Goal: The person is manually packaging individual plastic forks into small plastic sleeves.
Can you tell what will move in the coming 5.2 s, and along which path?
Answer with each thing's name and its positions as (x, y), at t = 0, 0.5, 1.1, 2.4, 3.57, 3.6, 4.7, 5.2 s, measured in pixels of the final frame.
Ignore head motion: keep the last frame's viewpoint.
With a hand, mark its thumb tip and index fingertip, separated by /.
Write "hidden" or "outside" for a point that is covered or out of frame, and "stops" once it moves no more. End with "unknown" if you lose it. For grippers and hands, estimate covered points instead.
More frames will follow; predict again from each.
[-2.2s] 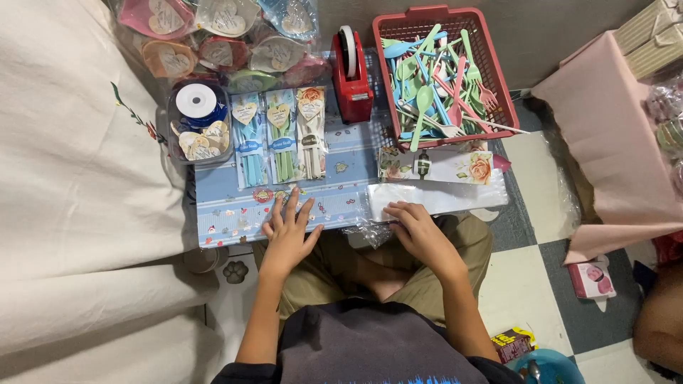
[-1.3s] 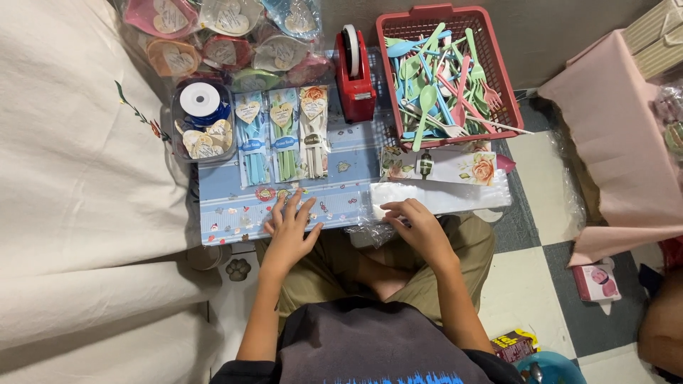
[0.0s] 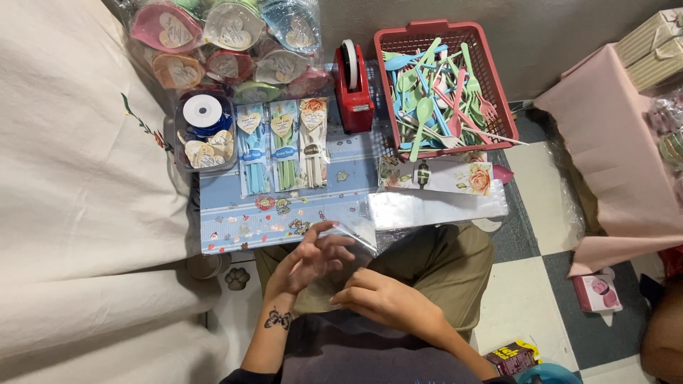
clear plastic sleeve: (348, 247) (335, 261) (243, 152) (319, 215) (310, 198) stops
orange rose card with dark label: (435, 176) (435, 176) (435, 176) (441, 178) (398, 248) (397, 248) (362, 280) (386, 259)
left hand: (313, 248)/(336, 226) (343, 280)/(358, 271) (265, 163)/(267, 167) (317, 197)/(318, 205) (331, 203)/(331, 211) stops
right hand: (343, 305)/(333, 297) (365, 273)/(372, 277) (421, 248)/(419, 233) (438, 195)/(437, 184) (397, 266)/(395, 256) (395, 266)/(394, 257) (359, 297)/(358, 288) (383, 275)/(385, 270)

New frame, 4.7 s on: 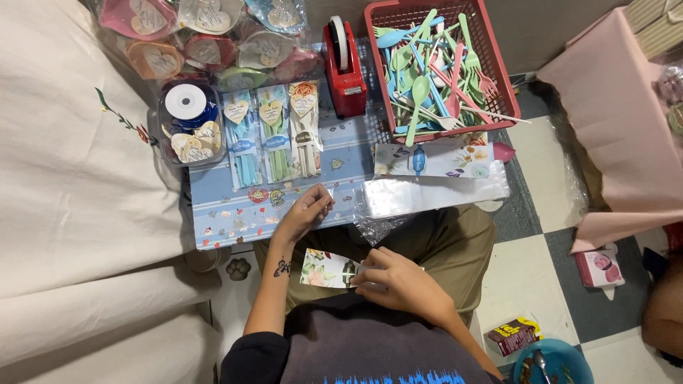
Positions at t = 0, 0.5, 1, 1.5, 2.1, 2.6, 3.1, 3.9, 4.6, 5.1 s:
clear plastic sleeve: (304, 189) (301, 192) (301, 194) (300, 195) (301, 195) (300, 196) (304, 198) (313, 200) (318, 203) (321, 210)
orange rose card with dark label: (360, 274) (383, 251) (382, 242) (378, 241) (384, 234) (379, 241) (377, 231) (338, 219) (336, 215) (329, 215)
left hand: (330, 197)/(325, 204) (328, 197)/(327, 206) (330, 201)/(329, 208) (333, 205)/(331, 213) (336, 205)/(332, 211) (335, 203)/(330, 210) (338, 209)/(332, 212) (320, 212)/(319, 200) (318, 195)/(329, 183) (307, 196)/(311, 176)
right hand: (357, 290)/(356, 281) (381, 267)/(384, 261) (380, 258)/(384, 250) (377, 259)/(379, 247) (385, 251)/(383, 238) (381, 259)/(380, 245) (379, 248)/(379, 230) (371, 258)/(363, 239) (371, 250)/(359, 234) (386, 246)/(376, 217)

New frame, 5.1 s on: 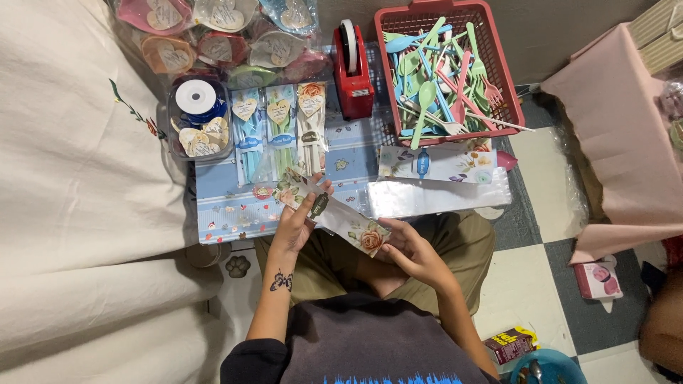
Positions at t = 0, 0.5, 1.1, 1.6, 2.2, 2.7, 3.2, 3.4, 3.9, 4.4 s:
clear plastic sleeve: (326, 209) (331, 212) (335, 205) (338, 214) (347, 217) (349, 219) (353, 220) (356, 219) (356, 221) (332, 193)
orange rose card with dark label: (334, 214) (337, 215) (338, 206) (339, 214) (349, 218) (350, 220) (353, 220) (356, 219) (356, 221) (329, 193)
left hand: (312, 194)/(316, 175) (316, 197)/(317, 176) (350, 207)/(357, 190) (322, 198)/(336, 182) (339, 206)/(355, 189) (359, 211)/(382, 201) (340, 229)/(347, 249) (309, 205)/(322, 206) (316, 207)/(336, 206) (292, 192)/(307, 194)
right hand: (389, 248)/(380, 218) (383, 249)/(379, 231) (385, 235)/(393, 232) (394, 238)/(393, 237) (395, 234)/(404, 232) (392, 234)/(400, 230) (398, 231)/(416, 235) (400, 229)/(416, 235) (397, 228)/(411, 233) (460, 171)/(454, 159)

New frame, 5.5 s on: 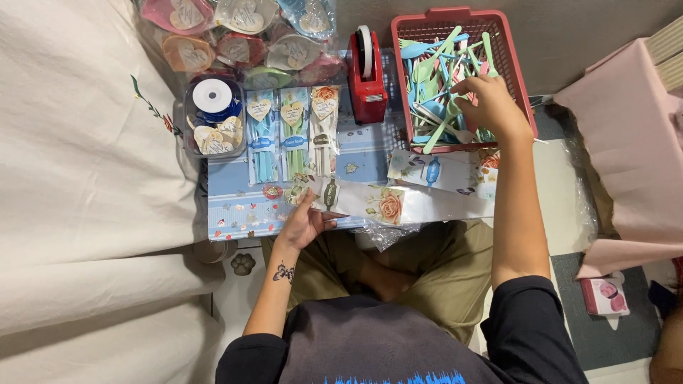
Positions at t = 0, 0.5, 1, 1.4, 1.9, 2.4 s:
floral card with blue label: (446, 174) (446, 174) (441, 188) (448, 190) (447, 189) (449, 176)
right hand: (456, 106)/(457, 93) (469, 130)/(470, 121) (441, 222)/(430, 196) (467, 213)/(441, 198) (433, 205)/(427, 179) (448, 191)/(422, 173)

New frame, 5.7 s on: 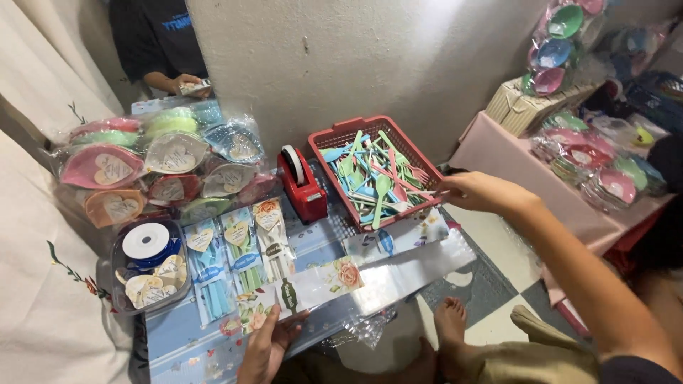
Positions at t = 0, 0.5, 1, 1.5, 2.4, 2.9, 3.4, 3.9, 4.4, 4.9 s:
clear plastic sleeve: (305, 291) (294, 281) (294, 274) (294, 272) (302, 274) (301, 272) (298, 271) (292, 273) (292, 275) (310, 280)
orange rose card with dark label: (303, 292) (292, 282) (293, 276) (293, 273) (300, 276) (299, 272) (297, 273) (290, 275) (290, 277) (308, 282)
pink plastic spoon: (395, 176) (402, 168) (397, 166) (389, 202) (339, 251) (337, 252) (319, 266) (313, 269) (305, 288) (309, 299)
left hand: (278, 306)/(290, 305) (270, 305)/(279, 303) (273, 300)/(278, 308) (273, 302)/(278, 305) (279, 300)/(295, 306) (260, 304)/(286, 289) (267, 306)/(286, 291) (260, 306)/(274, 298) (263, 308)/(274, 297) (278, 302)/(295, 298)
right hand: (450, 200)/(443, 198) (407, 191)/(403, 190) (417, 157)/(410, 152) (415, 183)/(409, 180) (370, 226)/(370, 223) (366, 231)/(365, 229) (357, 233)/(355, 232) (369, 226)/(346, 232) (365, 256)/(340, 254) (357, 270)/(339, 268)

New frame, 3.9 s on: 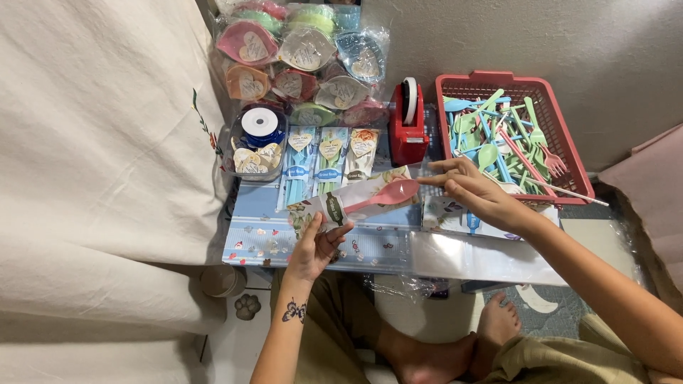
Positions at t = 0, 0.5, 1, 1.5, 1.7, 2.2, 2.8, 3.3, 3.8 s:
clear plastic sleeve: (354, 201) (354, 203) (367, 213) (357, 206) (348, 204) (352, 206) stops
orange rose card with dark label: (352, 202) (352, 204) (365, 214) (354, 207) (346, 205) (350, 206) stops
pink plastic spoon: (372, 202) (357, 213) (357, 225) (345, 217) (336, 216) (339, 218) stops
pink plastic fork: (539, 148) (539, 148) (539, 148) (539, 148) (539, 149) (540, 150) (542, 153) (576, 136) (602, 144)
left hand: (316, 215)/(329, 214) (319, 219)/(331, 214) (330, 218)/(347, 222) (315, 214)/(330, 226) (310, 215)/(324, 218) (314, 217)/(335, 217) (314, 217)/(330, 220) (316, 216)/(333, 220) (317, 217)/(338, 219)
right hand: (450, 182)/(421, 180) (429, 209)/(405, 198) (414, 219)/(397, 211) (460, 193)/(455, 192) (529, 143)/(522, 141) (562, 164)/(545, 150) (569, 161)/(552, 153) (601, 150)/(596, 144) (640, 146)/(635, 151)

